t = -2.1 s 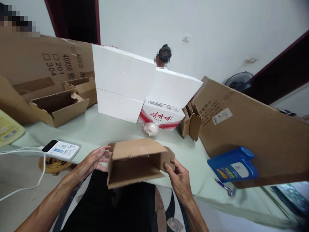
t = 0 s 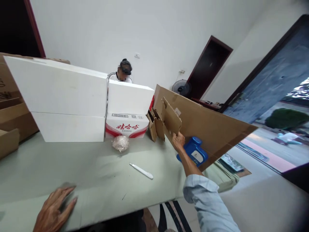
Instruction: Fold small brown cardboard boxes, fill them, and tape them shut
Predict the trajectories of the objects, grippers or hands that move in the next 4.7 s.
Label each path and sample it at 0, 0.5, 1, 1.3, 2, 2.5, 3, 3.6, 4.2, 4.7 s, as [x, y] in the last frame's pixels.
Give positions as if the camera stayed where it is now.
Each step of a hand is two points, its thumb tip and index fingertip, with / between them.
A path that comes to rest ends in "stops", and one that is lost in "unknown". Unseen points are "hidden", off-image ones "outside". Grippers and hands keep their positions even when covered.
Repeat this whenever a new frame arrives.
small brown cardboard box: [171, 120] [155, 129] stops
small brown cardboard box: [8, 142] [8, 142] outside outside [90, 185] [88, 186] [92, 186] [88, 193] [84, 195] [83, 197]
strip of clear tape: hidden hidden hidden hidden hidden hidden [99, 173] [95, 182] [94, 184] [92, 187]
left hand: [74, 199]/[75, 191] [76, 190]/[77, 183] outside outside [30, 212]/[35, 212] [51, 186]/[60, 162] [50, 228]/[55, 179] [53, 227]/[60, 184] [56, 226]/[61, 183] [55, 230]/[62, 186]

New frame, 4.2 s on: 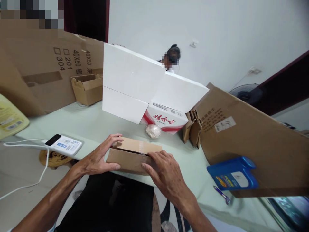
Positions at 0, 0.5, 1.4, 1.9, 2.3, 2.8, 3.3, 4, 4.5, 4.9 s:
small brown cardboard box: [134, 157] [134, 157] [135, 162] [137, 168] [140, 170] stops
strip of clear tape: [143, 153] [143, 154] [149, 152] [163, 133] [161, 128] hidden hidden hidden hidden hidden
left hand: [119, 165]/[124, 141] [119, 166]/[124, 144] [117, 174]/[127, 155] [114, 178]/[128, 160] [114, 179]/[129, 161] [111, 182]/[129, 162] [111, 181]/[129, 163] [112, 180]/[129, 161] [113, 177]/[132, 155] [113, 175]/[135, 152]
right hand: [143, 163]/[145, 159] [145, 158]/[145, 154] [147, 149]/[151, 149] [163, 133]/[166, 132] [160, 124]/[163, 125] [154, 120]/[157, 124] [155, 125]/[158, 128] [158, 129]/[159, 130] unknown

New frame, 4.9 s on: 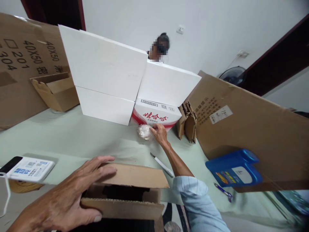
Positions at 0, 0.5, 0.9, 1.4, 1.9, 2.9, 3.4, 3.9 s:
small brown cardboard box: [126, 193] [126, 193] [126, 194] [124, 193] [121, 194] [120, 198] [120, 211] [113, 221]
left hand: [89, 205]/[114, 170] [86, 208]/[114, 173] [89, 211]/[112, 173] [93, 198]/[97, 181] [100, 190]/[114, 173] [81, 174]/[79, 183] [68, 189]/[87, 179] [69, 186]/[91, 157]
right hand: [151, 127]/[151, 127] [137, 133]/[137, 133] [144, 134]/[147, 127] [167, 148]/[163, 147] [136, 223]/[136, 190] [157, 204]/[162, 195] [159, 225]/[151, 205] outside/[154, 229]

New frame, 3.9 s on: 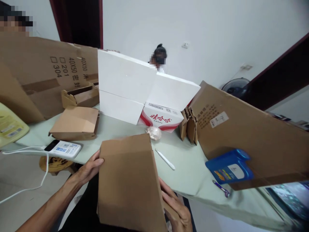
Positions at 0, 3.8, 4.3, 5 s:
small brown cardboard box: [130, 184] [196, 125] [187, 121] [184, 122]
right hand: [165, 206]/[160, 191] [194, 130]/[197, 131] [173, 120]/[175, 117] [170, 142]/[170, 143]

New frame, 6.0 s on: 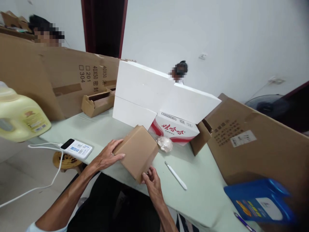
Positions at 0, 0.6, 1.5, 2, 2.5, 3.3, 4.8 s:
small brown cardboard box: [137, 153] [147, 163] [145, 170] [147, 171] [148, 172] [148, 173] [148, 176]
white utility knife: [176, 175] [176, 175] [177, 179] [186, 174] [167, 171] [184, 181] hidden
strip of clear tape: hidden [153, 152] [151, 163] [153, 162] [153, 162] [155, 165] [155, 168]
left hand: [124, 154]/[124, 141] [125, 173]/[139, 157] [127, 180]/[133, 165] [129, 180]/[134, 165] [129, 180]/[134, 165] [129, 182]/[134, 167] [131, 180]/[135, 169]
right hand: [143, 172]/[144, 164] [151, 185]/[148, 187] [175, 181]/[174, 179] [185, 174]/[180, 175] [174, 172]/[178, 181] [188, 180]/[189, 187] [163, 171]/[159, 169]

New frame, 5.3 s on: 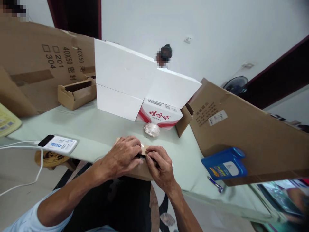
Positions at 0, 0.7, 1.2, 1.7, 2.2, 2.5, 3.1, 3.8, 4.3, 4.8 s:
small brown cardboard box: [138, 161] [139, 160] [131, 161] [129, 162] [129, 163] [128, 163] [124, 165] [124, 166] [124, 167] [123, 169]
strip of clear tape: [143, 149] [144, 148] [140, 148] [138, 151] [141, 153] [139, 152] [134, 150] stops
left hand: [139, 159]/[140, 157] [141, 160]/[138, 168] [140, 147]/[137, 147] [136, 149]/[138, 147] [139, 155]/[138, 158] [138, 153]/[136, 155] [136, 147]/[135, 148] [137, 158]/[136, 160] [138, 156]/[137, 158] [135, 151]/[136, 157]
right hand: [149, 155]/[145, 159] [147, 154]/[148, 152] [143, 157]/[144, 154] [143, 156]/[143, 157] [144, 155]/[142, 157] [143, 155]/[141, 157] [140, 159]/[138, 160] [142, 158]/[139, 158] [142, 158]/[139, 158] [143, 161]/[139, 161]

